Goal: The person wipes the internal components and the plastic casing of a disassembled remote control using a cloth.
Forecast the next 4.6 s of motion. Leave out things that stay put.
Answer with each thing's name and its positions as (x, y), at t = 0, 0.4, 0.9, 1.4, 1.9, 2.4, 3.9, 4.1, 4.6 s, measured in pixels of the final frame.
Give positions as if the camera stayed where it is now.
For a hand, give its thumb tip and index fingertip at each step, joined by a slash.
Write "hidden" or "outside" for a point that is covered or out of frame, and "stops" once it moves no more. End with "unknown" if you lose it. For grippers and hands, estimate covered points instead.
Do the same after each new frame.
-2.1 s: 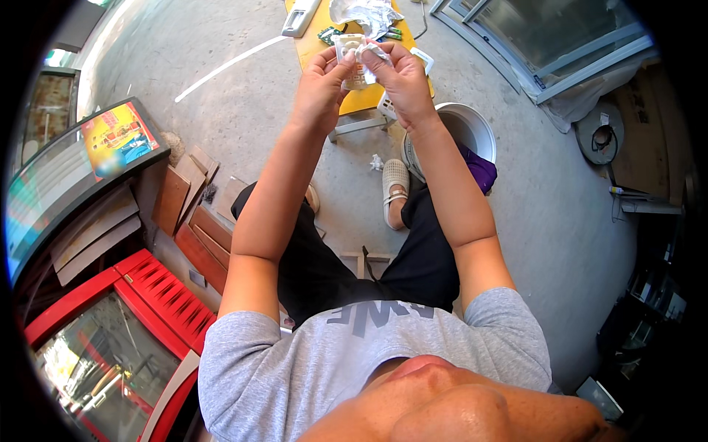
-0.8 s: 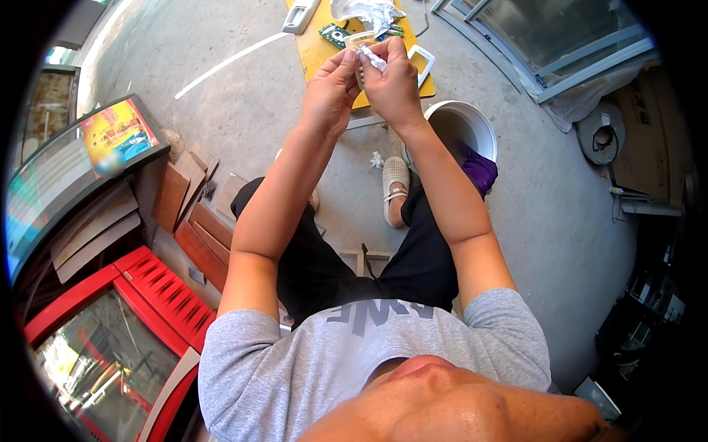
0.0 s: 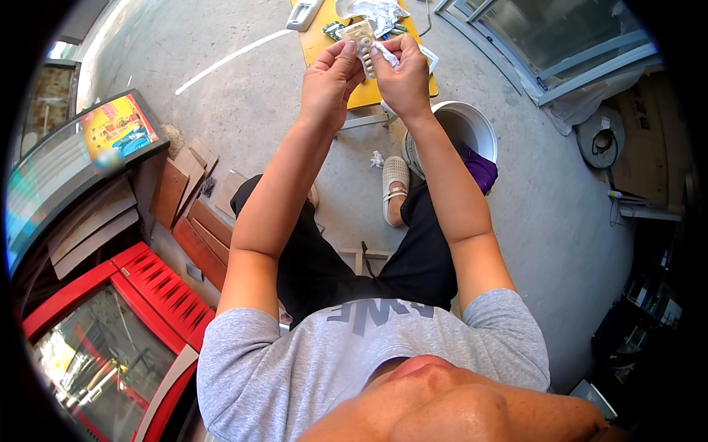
white rubber keypad: (361, 46) (367, 32) (378, 34) (370, 34) (369, 36) (356, 40) (365, 44) (373, 50) (363, 43)
small crumpled white wipe: (386, 54) (389, 50) (401, 51) (386, 62) (388, 56) (386, 56) (382, 56) (386, 56) (395, 56)
left hand: (350, 46)/(354, 42) (370, 55)/(364, 49) (378, 59)/(375, 49) (367, 59)/(363, 50) (365, 56)/(362, 49) (356, 51)/(356, 46) (372, 58)/(364, 49) (378, 61)/(371, 50) (366, 53)/(361, 43)
right hand: (369, 50)/(379, 50) (382, 41)/(386, 42) (384, 43)/(394, 43) (377, 55)/(382, 53) (383, 46)/(388, 44) (378, 49)/(379, 41) (382, 52)/(388, 53) (385, 53)/(393, 56) (379, 50)/(384, 44)

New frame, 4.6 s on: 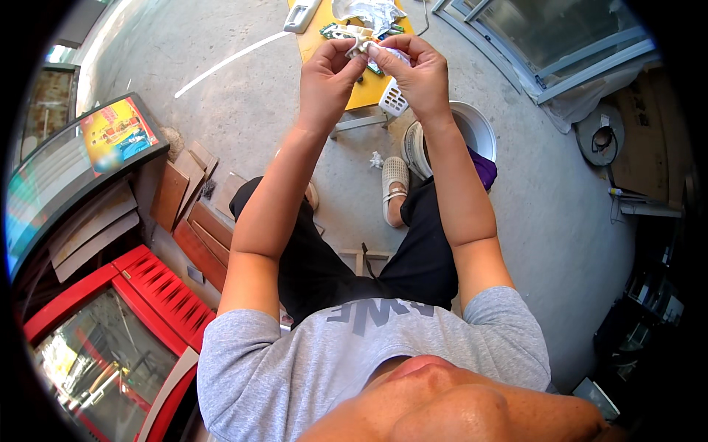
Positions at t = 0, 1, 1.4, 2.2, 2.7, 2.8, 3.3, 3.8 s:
white rubber keypad: (360, 44) (359, 42) (370, 42) (372, 44) (356, 37) (358, 37) (374, 40) (373, 38)
small crumpled white wipe: (392, 56) (373, 62) (400, 57) (404, 55) (367, 57) (369, 57) (402, 58) (404, 59)

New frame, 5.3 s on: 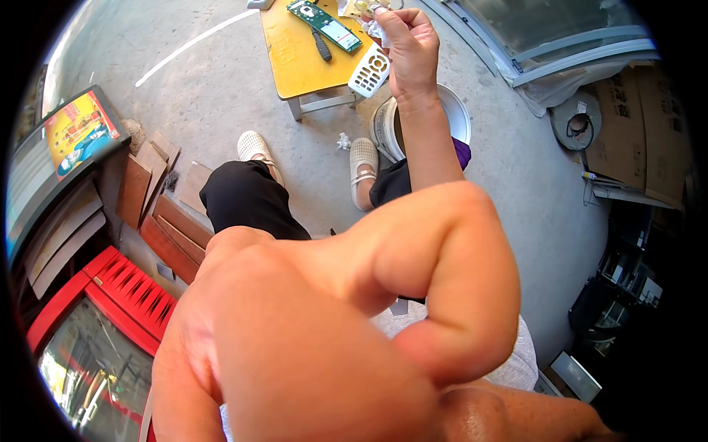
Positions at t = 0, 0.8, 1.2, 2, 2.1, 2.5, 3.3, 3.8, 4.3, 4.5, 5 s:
white rubber keypad: (363, 7) (354, 10) (356, 11) (337, 9) (339, 12) (327, 12) (335, 13) (341, 17) (329, 11) (325, 1) (322, 15)
small crumpled white wipe: (377, 27) (372, 27) (373, 28) (375, 36) (377, 36) (360, 31) (364, 31) (371, 40) (371, 36) (375, 39) (365, 40)
left hand: (495, 369)/(402, 400) (497, 348)/(437, 396) outside (322, 16)/(324, 14) (327, 20)/(330, 21) (308, 14)/(322, 17) (325, 19)/(333, 22) (331, 22)/(333, 28) (330, 23)/(320, 10) (331, 26)/outside (297, 17)/(324, 1)
right hand: (380, 10)/(388, 13) (375, 9)/(383, 12) (375, 12)/(384, 13) (344, 29)/(359, 25) (350, 27)/(364, 26) (365, 18)/(368, 19) (363, 17)/(369, 21) (369, 16)/(374, 21) (371, 15)/(374, 16) (372, 14)/(369, 13) (340, 29)/(339, 25)

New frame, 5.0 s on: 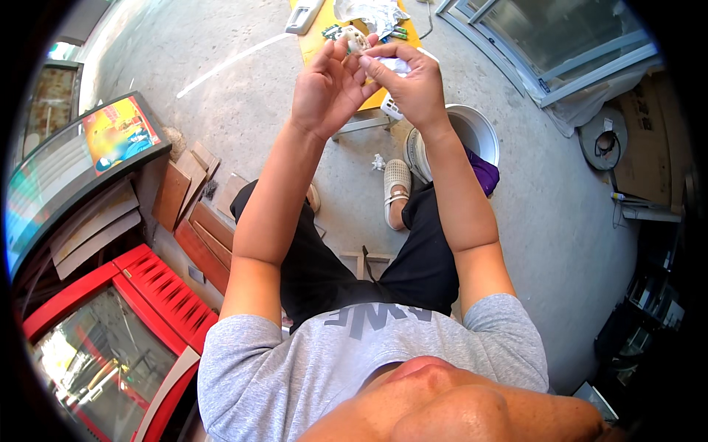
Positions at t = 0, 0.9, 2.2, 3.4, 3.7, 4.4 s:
white rubber keypad: (354, 42) (349, 61) (354, 75) (419, 74) stops
small crumpled white wipe: (393, 66) (422, 47) (410, 55) (447, 69) (436, 69) (477, 57)
left hand: (331, 44)/(355, 29) (302, 45)/(365, 26) (329, 39)/(361, 45) (294, 35)/(306, 27) (291, 38)/(301, 30) (276, 28)/(272, 23)
right hand: (370, 56)/(370, 52) (410, 39)/(408, 29) (390, 46)/(399, 42) (427, 69)/(432, 64) (414, 72)/(418, 66) (474, 35)/(478, 33)

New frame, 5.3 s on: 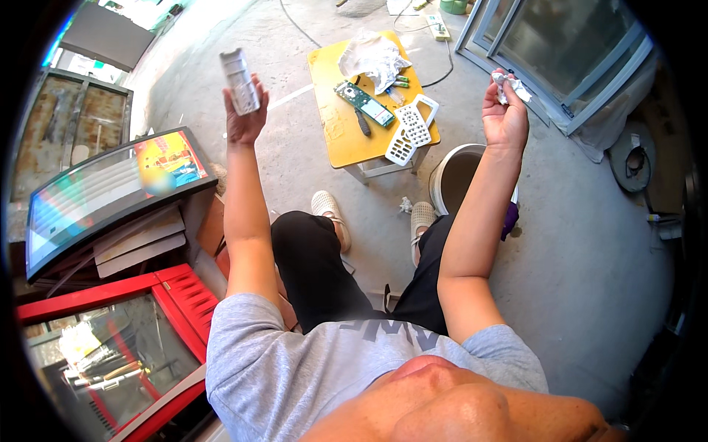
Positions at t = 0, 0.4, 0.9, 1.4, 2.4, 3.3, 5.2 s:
small crumpled white wipe: (510, 87) (505, 87) (467, 74) (429, 76) (421, 86) (421, 101) (386, 93)
white remote back casing: (240, 82) (197, 114) (228, 138) (342, 103) (381, 105) (374, 117) (365, 129)
left hand: (235, 87)/(259, 82) (187, 123)/(215, 115) (224, 133)/(258, 123) (323, 96)/(366, 89) (381, 122)/(390, 96) (368, 121)/(383, 98) (351, 113)/(386, 115)
right hand: (504, 80)/(506, 75) (499, 80)/(502, 74) (470, 69)/(470, 62) (438, 69)/(429, 58) (407, 83)/(417, 74) (408, 89)/(405, 75) (383, 98)/(384, 88)

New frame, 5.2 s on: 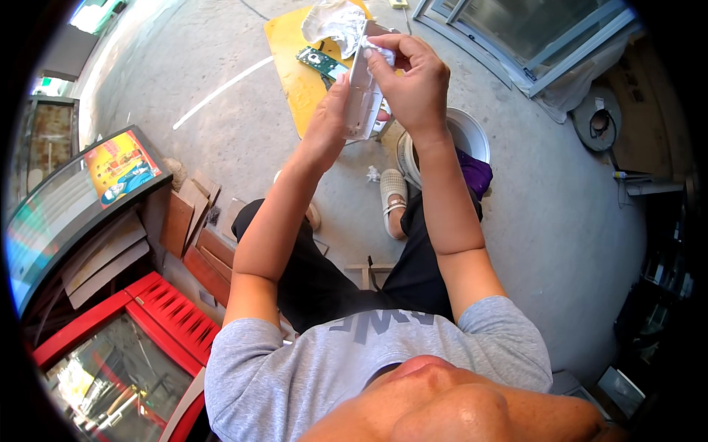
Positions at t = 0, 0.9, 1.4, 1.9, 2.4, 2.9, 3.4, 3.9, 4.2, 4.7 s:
small crumpled white wipe: (377, 51) (353, 60) (360, 60) (368, 59) (347, 94) (333, 97) (331, 87) (327, 86) (325, 100) (337, 101)
white remote back casing: (364, 84) (343, 68) (343, 67) (322, 63) (308, 52) (317, 56) (331, 56) (311, 56) (308, 52) (315, 45)
left hand: (338, 73)/(372, 76) (316, 66)/(348, 55) (316, 67)/(347, 59) (295, 64)/(336, 56) (294, 63)/(330, 52) (292, 63)/(338, 54) (303, 66)/(344, 58) (285, 62)/(328, 48) (284, 63)/(325, 51) (297, 70)/(314, 45)
right hand: (374, 56)/(375, 46) (352, 66)/(351, 54) (361, 67)/(358, 57) (365, 58)/(365, 46) (347, 93)/(344, 83) (339, 101)/(335, 86) (336, 91)/(325, 78) (332, 92)/(341, 79) (324, 101)/(335, 91) (330, 103)/(345, 95)

